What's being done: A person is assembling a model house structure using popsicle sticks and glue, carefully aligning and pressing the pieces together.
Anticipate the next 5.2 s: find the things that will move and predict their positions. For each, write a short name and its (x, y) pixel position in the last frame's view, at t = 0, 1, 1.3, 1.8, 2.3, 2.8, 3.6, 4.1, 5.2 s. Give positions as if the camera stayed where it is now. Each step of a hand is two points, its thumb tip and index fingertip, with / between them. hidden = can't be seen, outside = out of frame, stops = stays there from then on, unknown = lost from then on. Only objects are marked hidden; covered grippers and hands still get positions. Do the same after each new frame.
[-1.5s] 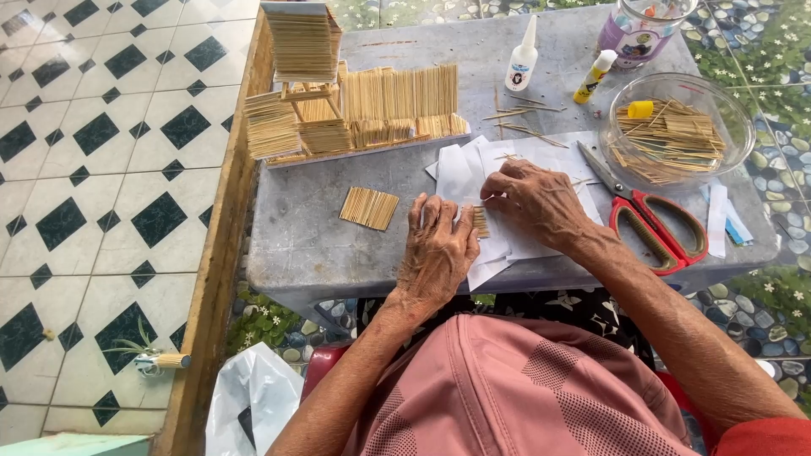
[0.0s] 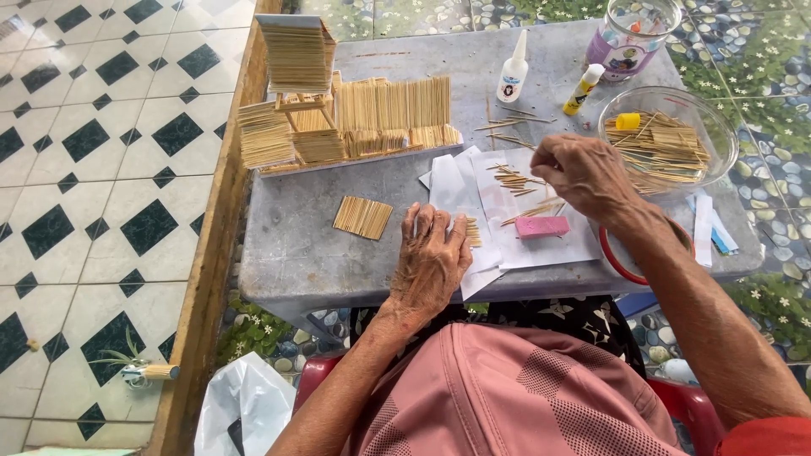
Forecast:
short thin wooden stick: hidden (527, 180) (532, 174) (466, 209) (470, 215) stops
left hand: (465, 240)/(459, 219) (464, 240)/(460, 220) (464, 241)/(460, 221) (466, 240)/(460, 219) (468, 240)/(460, 219) (468, 240)/(460, 219) (482, 243)/(459, 218) stops
right hand: (538, 169)/(544, 172) (523, 166)/(525, 161) (533, 164)/(532, 159) (476, 204)/(473, 197) (479, 213)/(483, 211) stops

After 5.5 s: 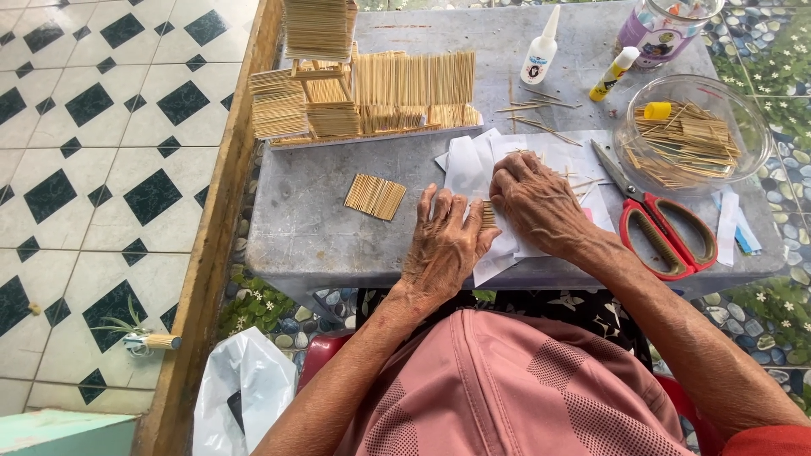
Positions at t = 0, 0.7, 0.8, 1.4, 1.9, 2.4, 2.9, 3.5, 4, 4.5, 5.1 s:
right hand: (492, 196)/(505, 196) (514, 194)/(510, 194) (517, 202)/(509, 205) (511, 208)/(497, 202) stops

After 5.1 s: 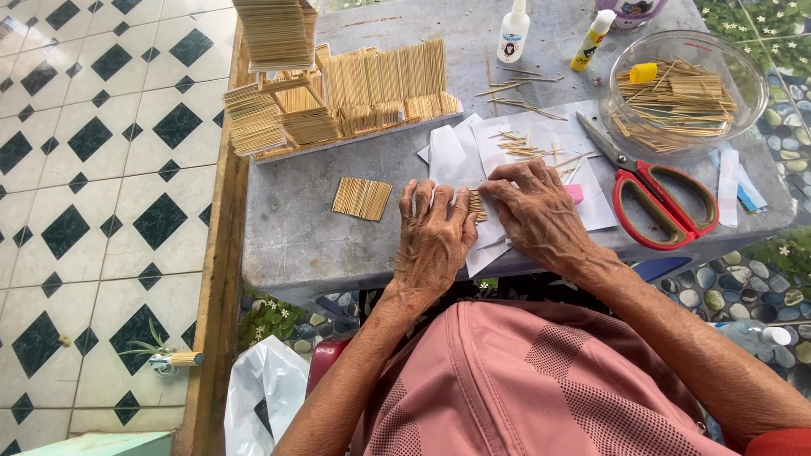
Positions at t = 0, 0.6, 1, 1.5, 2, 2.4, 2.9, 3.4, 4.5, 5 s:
short thin wooden stick: hidden hidden hidden hidden hidden hidden hidden (517, 140) (465, 180) (468, 188)
right hand: (498, 201)/(483, 190) (497, 202)/(479, 192) (511, 187)/(499, 175) (550, 137)/(554, 138) (539, 153)/(544, 150) (522, 134)/(528, 133) (506, 143)/(513, 141) (521, 134)/(530, 135) (472, 175)/(470, 169) (476, 184)/(481, 181)

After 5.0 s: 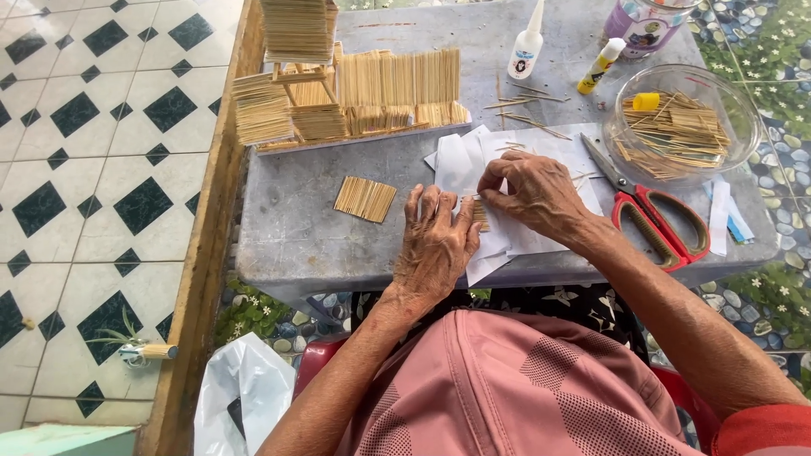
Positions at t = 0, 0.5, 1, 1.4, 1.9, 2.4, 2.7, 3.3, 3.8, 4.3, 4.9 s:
right hand: (483, 194)/(488, 191) (484, 193)/(487, 193) (488, 186)/(487, 189) (496, 197)/(497, 195) (485, 198)/(488, 197) (483, 200)/(483, 198) (485, 201)/(485, 201) (514, 199)/(501, 204) (506, 186)/(493, 200) (504, 192)/(496, 201) (508, 195)/(494, 201)

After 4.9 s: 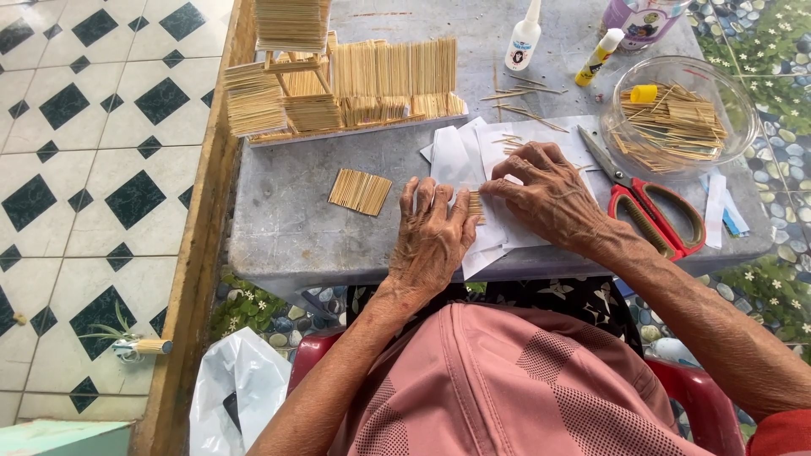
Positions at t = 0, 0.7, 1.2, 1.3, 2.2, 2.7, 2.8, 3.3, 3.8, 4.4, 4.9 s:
right hand: (505, 188)/(490, 194) (509, 188)/(491, 194) (508, 187)/(491, 192) (507, 186)/(490, 193) (504, 190)/(490, 197) (502, 190)/(488, 194) (500, 190)/(486, 194) (500, 192)/(487, 194) (540, 141)/(542, 137) (522, 142)/(533, 138) (531, 142)/(541, 142)

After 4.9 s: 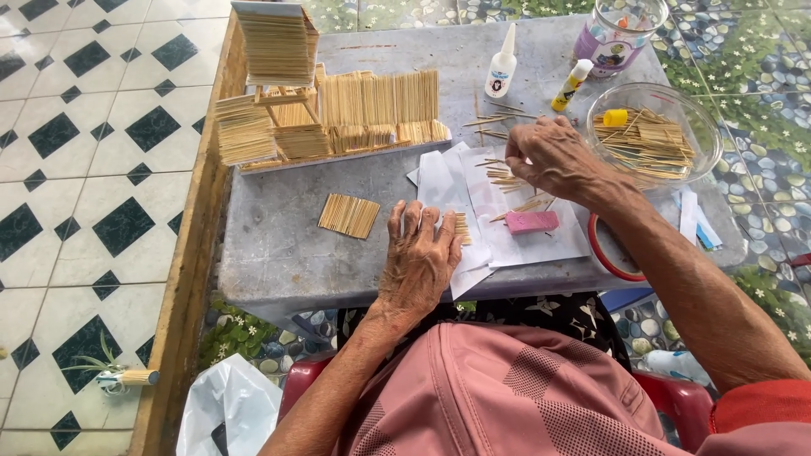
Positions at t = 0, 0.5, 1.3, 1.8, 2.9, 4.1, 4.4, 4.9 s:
short thin wooden stick: (509, 168) (457, 204) (455, 213) stops
right hand: (512, 165)/(521, 164) (469, 202)/(469, 201) (459, 208)/(462, 209) (468, 203)/(467, 200) (481, 210)/(475, 212) (480, 215)/(463, 215) (480, 213)/(461, 213) (483, 222)/(469, 216)

